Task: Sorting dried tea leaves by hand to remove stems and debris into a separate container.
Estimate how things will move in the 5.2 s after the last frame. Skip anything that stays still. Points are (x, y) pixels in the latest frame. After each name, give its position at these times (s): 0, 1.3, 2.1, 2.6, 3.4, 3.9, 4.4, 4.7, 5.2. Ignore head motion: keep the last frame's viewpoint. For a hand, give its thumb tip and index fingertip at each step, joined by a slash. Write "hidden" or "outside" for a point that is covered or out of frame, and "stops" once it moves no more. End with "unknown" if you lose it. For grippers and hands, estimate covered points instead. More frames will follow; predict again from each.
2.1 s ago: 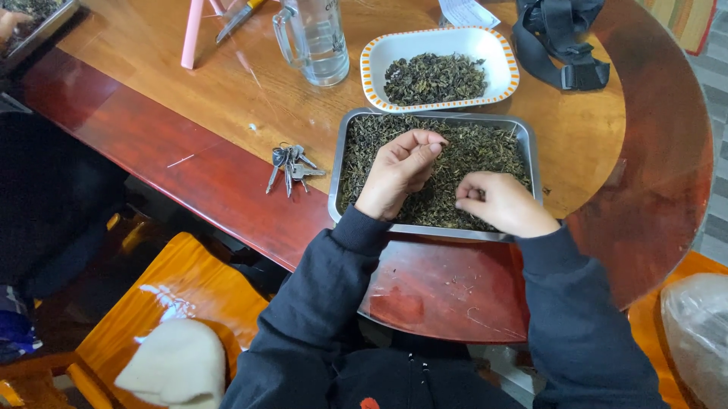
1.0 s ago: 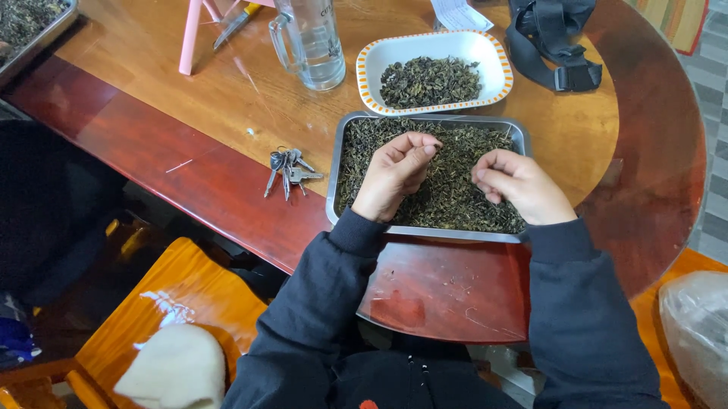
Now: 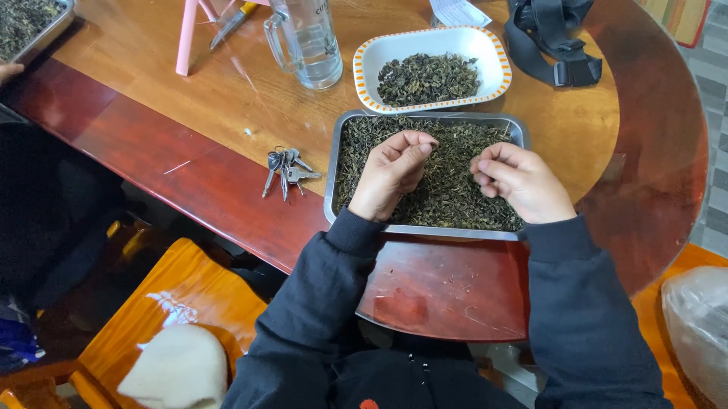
small bunch of dried tea leaf pieces: (433, 144) (422, 139) (419, 138) (419, 137) (397, 151) hidden hidden hidden hidden
left hand: (430, 144)/(435, 141) (414, 140)/(424, 136) (413, 141)/(425, 135) (412, 139)/(422, 134) (400, 137)/(413, 137) (445, 209)/(446, 205) (455, 164)/(455, 162) (431, 144)/(432, 130) (432, 150)/(436, 139)
right hand: (479, 165)/(479, 163) (472, 164)/(461, 166) (471, 171)/(468, 161) (427, 215)/(424, 216) (469, 199)/(466, 190) (486, 166)/(488, 161) (515, 141)/(515, 137) (502, 151)/(497, 147) (455, 207)/(456, 205)

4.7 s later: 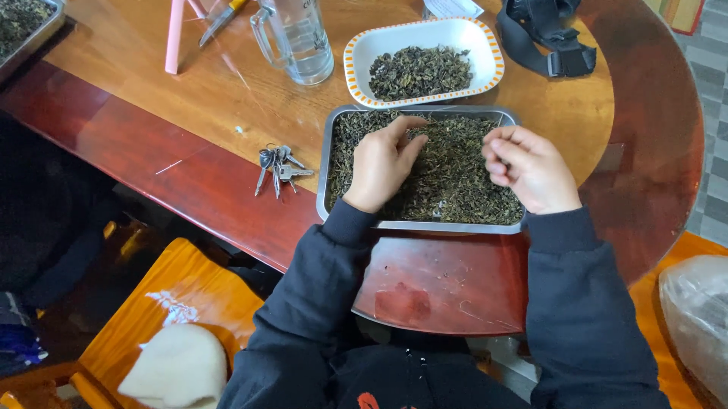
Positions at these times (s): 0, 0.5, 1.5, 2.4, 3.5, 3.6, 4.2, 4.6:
left hand: (421, 138)/(422, 124) (422, 144)/(427, 133) (457, 202)/(457, 191) (425, 150)/(431, 140) (418, 148)/(422, 143) (415, 147)/(420, 142) (420, 152)/(424, 147) (447, 168)/(452, 166)
right hand: (493, 143)/(488, 140) (448, 201)/(449, 199) (496, 141)/(494, 135) (486, 177)/(485, 170) (474, 186)/(476, 179) (471, 188)/(470, 183) (479, 162)/(481, 166) (492, 137)/(495, 156)

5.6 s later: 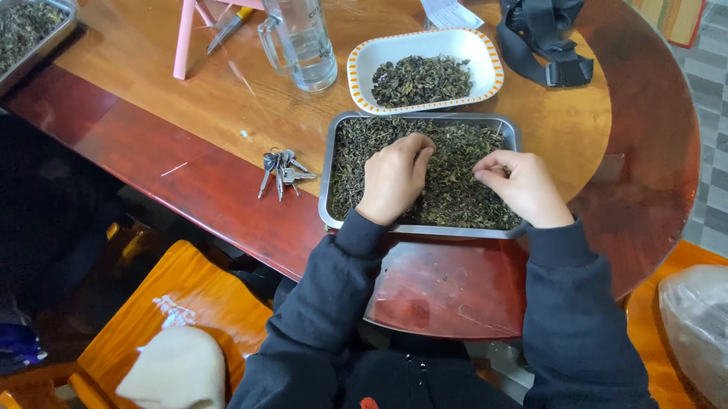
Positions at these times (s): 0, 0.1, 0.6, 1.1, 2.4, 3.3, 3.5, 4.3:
small bunch of dried tea leaf pieces: hidden hidden hidden (370, 147) hidden (395, 142) (395, 128) hidden
small bunch of dried tea leaf pieces: hidden hidden hidden hidden hidden (475, 175) (481, 172) (505, 160)
left hand: (427, 150)/(430, 149) (420, 143)/(425, 144) (385, 118)/(395, 131) (365, 120)/(368, 127) (402, 138)/(404, 136) (411, 143)/(414, 130) (404, 134)/(408, 120) (437, 202)/(438, 192)
right hand: (478, 179)/(475, 172) (468, 179)/(468, 172) (475, 157)/(475, 162) (428, 185)/(419, 180) (448, 176)/(441, 172) (448, 177)/(445, 173) (443, 187)/(440, 179) (500, 147)/(497, 138)

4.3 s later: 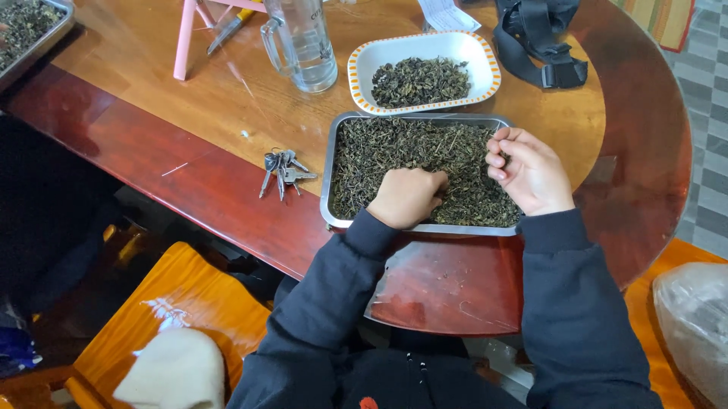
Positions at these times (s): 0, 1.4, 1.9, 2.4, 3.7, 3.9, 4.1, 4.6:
small bunch of dried tea leaf pieces: (504, 158) hidden hidden hidden hidden (490, 174) hidden hidden
left hand: (437, 200)/(438, 190) (435, 166)/(439, 164) (382, 124)/(387, 134) (438, 159)/(442, 160) (411, 134)/(410, 138) (394, 124)/(397, 134) (381, 119)/(386, 133) (379, 118)/(383, 132)
right hand: (500, 145)/(496, 137) (453, 169)/(445, 160) (446, 184)/(441, 178) (468, 156)/(466, 157) (455, 198)/(456, 196) (466, 181)/(465, 177) (472, 163)/(470, 160) (437, 177)/(435, 171)

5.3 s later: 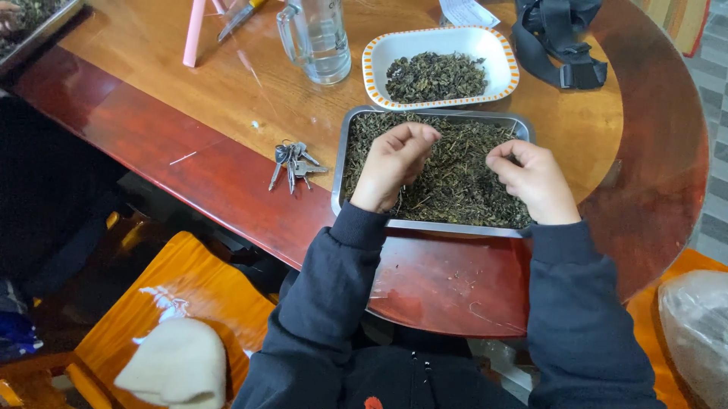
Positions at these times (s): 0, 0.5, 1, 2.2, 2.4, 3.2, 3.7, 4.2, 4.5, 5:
small bunch of dried tea leaf pieces: hidden hidden hidden hidden (497, 171) (518, 159) (519, 159) (516, 165) (514, 168) (511, 174)
left hand: (432, 131)/(436, 137) (456, 177)/(460, 174) (453, 192)/(456, 194) (436, 137)/(437, 140) (434, 136)/(436, 138) (455, 157)/(462, 163) (455, 195)/(463, 195) (444, 146)/(440, 147) (410, 124)/(418, 137) (421, 133)/(428, 133)
right hand: (492, 160)/(491, 158) (510, 147)/(508, 150) (498, 165)/(495, 163) (463, 187)/(459, 178) (473, 182)/(472, 173) (513, 150)/(508, 137) (516, 148)/(509, 138) (492, 144)/(485, 137) (482, 178)/(467, 183) (482, 178)/(478, 172)

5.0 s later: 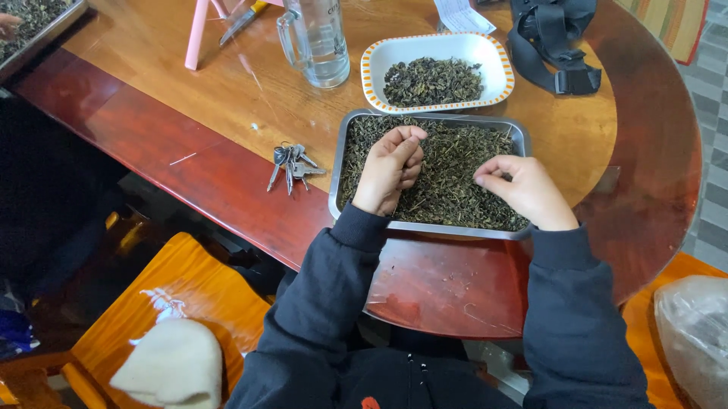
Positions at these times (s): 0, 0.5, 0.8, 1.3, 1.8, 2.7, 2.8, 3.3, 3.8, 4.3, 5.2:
small bunch of dried tea leaf pieces: (505, 176) (514, 170) (515, 167) (516, 163) (509, 169) (497, 179) (487, 181) (489, 178) (491, 174) (511, 163) (498, 183)
left hand: (416, 135)/(423, 135) (418, 140)/(426, 136) (417, 141)/(427, 137) (419, 142)/(429, 138) (420, 145)/(431, 140) (419, 145)/(431, 141) (416, 143)/(428, 138) (401, 136)/(413, 131) (432, 190)/(433, 187) (426, 190)/(427, 198) (400, 138)/(400, 136)
right hand: (477, 180)/(473, 174) (489, 176)/(488, 168) (498, 165)/(497, 161) (514, 147)/(509, 149) (478, 192)/(476, 181) (486, 167)/(477, 165) (480, 170)/(468, 167) (435, 205)/(434, 192) (463, 177)/(464, 173) (510, 140)/(502, 148) (478, 191)/(478, 190)

